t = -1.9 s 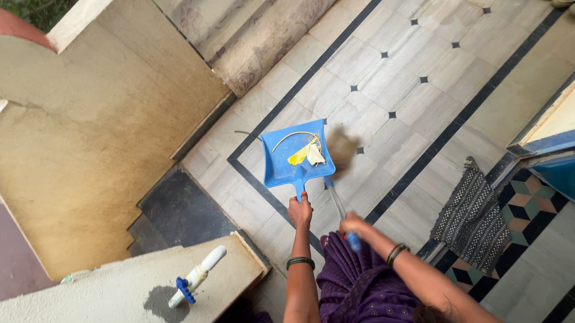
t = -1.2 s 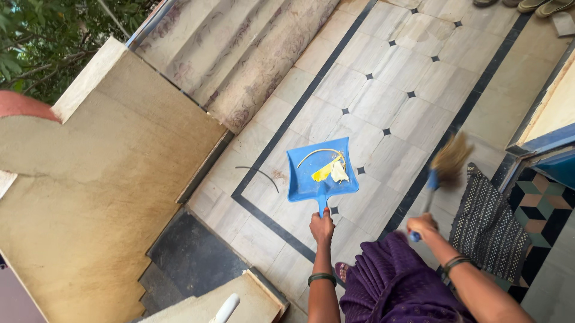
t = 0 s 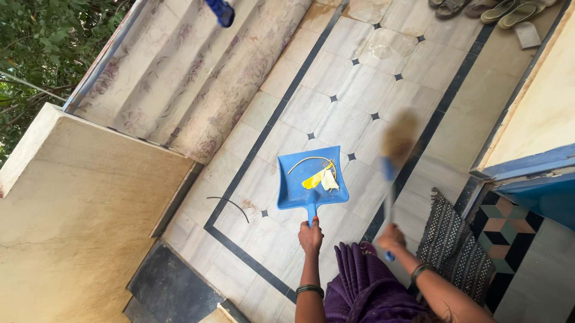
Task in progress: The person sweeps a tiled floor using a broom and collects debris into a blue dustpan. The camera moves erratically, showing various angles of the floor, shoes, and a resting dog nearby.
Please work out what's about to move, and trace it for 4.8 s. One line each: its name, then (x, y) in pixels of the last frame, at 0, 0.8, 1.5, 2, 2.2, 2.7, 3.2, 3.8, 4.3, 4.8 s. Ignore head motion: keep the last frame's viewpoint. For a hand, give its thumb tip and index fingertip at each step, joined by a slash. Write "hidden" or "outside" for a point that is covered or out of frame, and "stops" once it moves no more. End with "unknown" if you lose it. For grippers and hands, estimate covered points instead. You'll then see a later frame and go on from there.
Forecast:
blue plastic dustpan: (312, 182) (330, 159) (335, 127) (347, 125) (354, 110) (362, 84) (356, 81) (351, 72) (312, 76) (298, 76)
grass broom with blue and silver handle: (389, 170) (454, 160) (369, 133) (451, 123) (390, 114) (450, 65) (402, 82) (453, 40) (372, 54) (320, 69)
left hand: (316, 218)/(314, 224) (328, 194)/(324, 200) (330, 161)/(324, 167) (342, 159)/(337, 167) (351, 143)/(342, 151) (362, 116)/(357, 127) (360, 112)/(355, 124) (355, 102)/(352, 113) (317, 103)/(315, 113) (306, 100)/(305, 110)
right hand: (382, 236)/(393, 225) (433, 213)/(440, 211) (413, 203)/(411, 179) (426, 186)/(438, 179) (408, 178)/(413, 164) (469, 151)/(476, 137) (425, 140)/(428, 133) (464, 119)/(469, 111) (387, 107)/(390, 103) (356, 102)/(355, 97)

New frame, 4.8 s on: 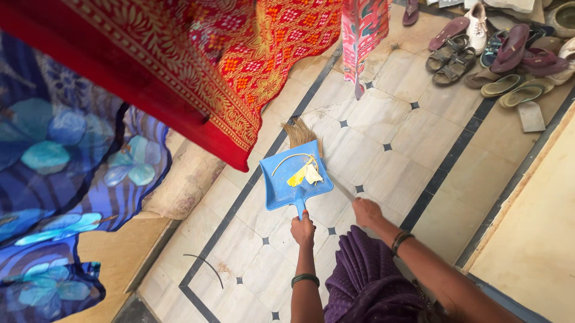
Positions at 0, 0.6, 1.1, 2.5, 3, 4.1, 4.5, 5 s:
blue plastic dustpan: (296, 179) (299, 181) (304, 180) (316, 175) (316, 183) (304, 256) (287, 290) outside
grass broom with blue and silver handle: (322, 169) (335, 129) (351, 113) (366, 106) (453, 146) (418, 207) (347, 252) (303, 244)
left hand: (305, 212)/(305, 219) (312, 208)/(313, 217) (317, 208)/(318, 217) (324, 205)/(324, 214) (324, 212)/(324, 221) (322, 286)/(327, 294) (307, 319)/outside outside
right hand: (361, 213)/(360, 206) (404, 173)/(398, 168) (434, 136)/(426, 129) (429, 172)/(425, 151) (463, 221)/(473, 222) (457, 279)/(459, 269) (380, 315)/(380, 305) (380, 304)/(375, 282)

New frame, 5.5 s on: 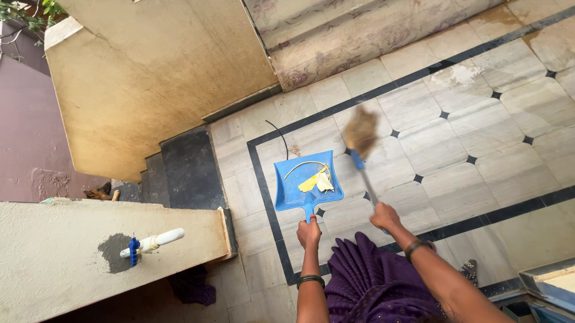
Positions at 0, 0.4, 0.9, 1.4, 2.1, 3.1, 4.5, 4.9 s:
blue plastic dustpan: (307, 184) (307, 185) (298, 187) (303, 173) (306, 142) (289, 153) (253, 226) (257, 226)
grass broom with blue and silver handle: (358, 161) (375, 145) (334, 182) (386, 134) (386, 93) (316, 89) (282, 169) (334, 185)
left hand: (313, 215)/(311, 223) (313, 217)/(311, 225) (302, 216)/(299, 224) (306, 204)/(304, 212) (312, 172)/(312, 181) (302, 178)/(303, 187) (269, 252)/(274, 260) (274, 251)/(279, 257)
right hand: (374, 215)/(379, 212) (421, 218)/(428, 206) (352, 238)/(358, 234) (402, 223)/(406, 218) (434, 158)/(433, 147) (399, 109)/(385, 102) (337, 207)/(333, 194) (357, 243)/(367, 237)

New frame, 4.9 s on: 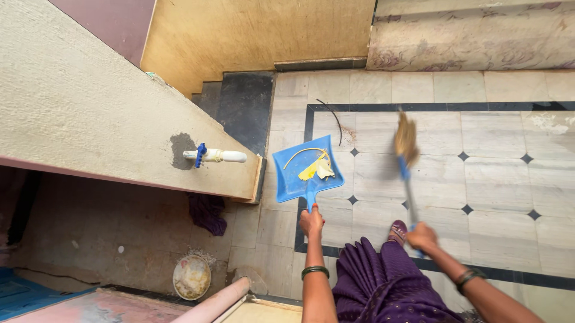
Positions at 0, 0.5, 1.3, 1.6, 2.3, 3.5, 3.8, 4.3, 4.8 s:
blue plastic dustpan: (307, 174) (297, 182) (293, 180) (296, 180) (307, 154) (310, 134) (307, 139) (290, 165) (283, 175)
grass broom with blue and silver handle: (403, 169) (336, 142) (326, 174) (333, 131) (345, 125) (358, 85) (341, 114) (356, 126) (318, 143)
curved black wire piece: (335, 118) (318, 112) (296, 105) stops
left hand: (314, 204)/(314, 212) (305, 214)/(305, 222) (302, 210)/(300, 219) (305, 211)/(302, 219) (317, 181)/(316, 191) (324, 160)/(323, 170) (320, 165)/(320, 175) (299, 194)/(297, 203) (292, 204)/(290, 213)
right hand: (403, 231)/(414, 230) (356, 189)/(361, 189) (341, 220)/(346, 217) (371, 191)/(372, 185) (378, 170)/(381, 168) (409, 140)/(406, 136) (372, 158)/(376, 158) (385, 198)/(386, 191) (335, 186)/(340, 191)

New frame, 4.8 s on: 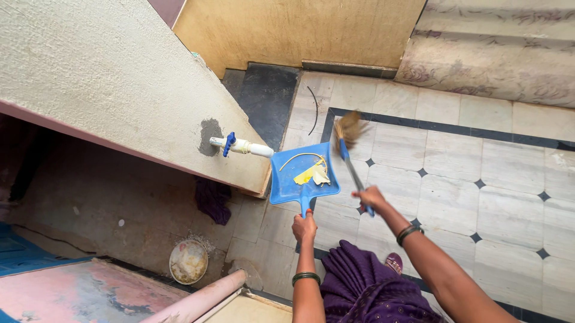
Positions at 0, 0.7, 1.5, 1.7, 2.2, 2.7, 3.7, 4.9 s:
blue plastic dustpan: (304, 178) (308, 173) (316, 171) (314, 165) (316, 155) (318, 149) (311, 156) (317, 145)
grass broom with blue and silver handle: (344, 151) (398, 210) (385, 154) (364, 158) (358, 96) (355, 131) (339, 113) (350, 126)
left hand: (309, 209)/(305, 218) (312, 203)/(309, 212) (321, 198)/(320, 209) (324, 192)/(322, 203) (332, 179)/(332, 189) (334, 172)/(334, 182) (331, 178)/(331, 188) (335, 170)/(335, 179)
right hand: (356, 197)/(360, 203) (374, 255)/(376, 258) (407, 231)/(412, 222) (385, 207)/(389, 211) (421, 142)/(420, 142) (439, 144)/(425, 134) (410, 130)/(406, 128) (400, 122)/(399, 126)

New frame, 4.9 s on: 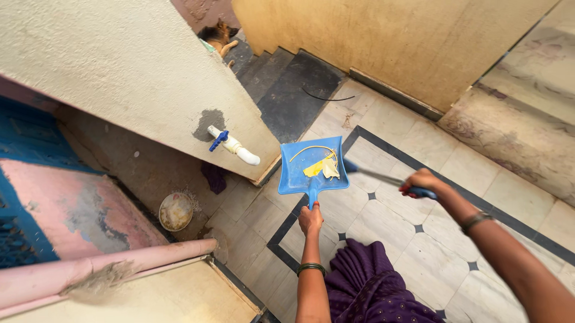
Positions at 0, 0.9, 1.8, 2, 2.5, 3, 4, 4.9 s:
blue plastic dustpan: (313, 170) (302, 162) (295, 159) (295, 158) (296, 154) (301, 143) (314, 125) (303, 134)
grass broom with blue and silver handle: (352, 168) (352, 169) (320, 177) (322, 130) (380, 178) (345, 124) (379, 122) (360, 114)
left hand: (316, 201)/(313, 209) (296, 193)/(292, 200) (290, 188)/(285, 195) (289, 187)/(286, 195) (291, 184)/(288, 192) (295, 172)/(292, 180) (310, 154)/(307, 163) (304, 162)/(303, 171)
right hand: (402, 189)/(400, 191) (340, 222)/(345, 222) (320, 216)/(326, 214) (347, 208)/(351, 197) (351, 227)/(356, 231) (370, 218)/(378, 205) (382, 211)/(391, 204) (359, 187)/(365, 181)

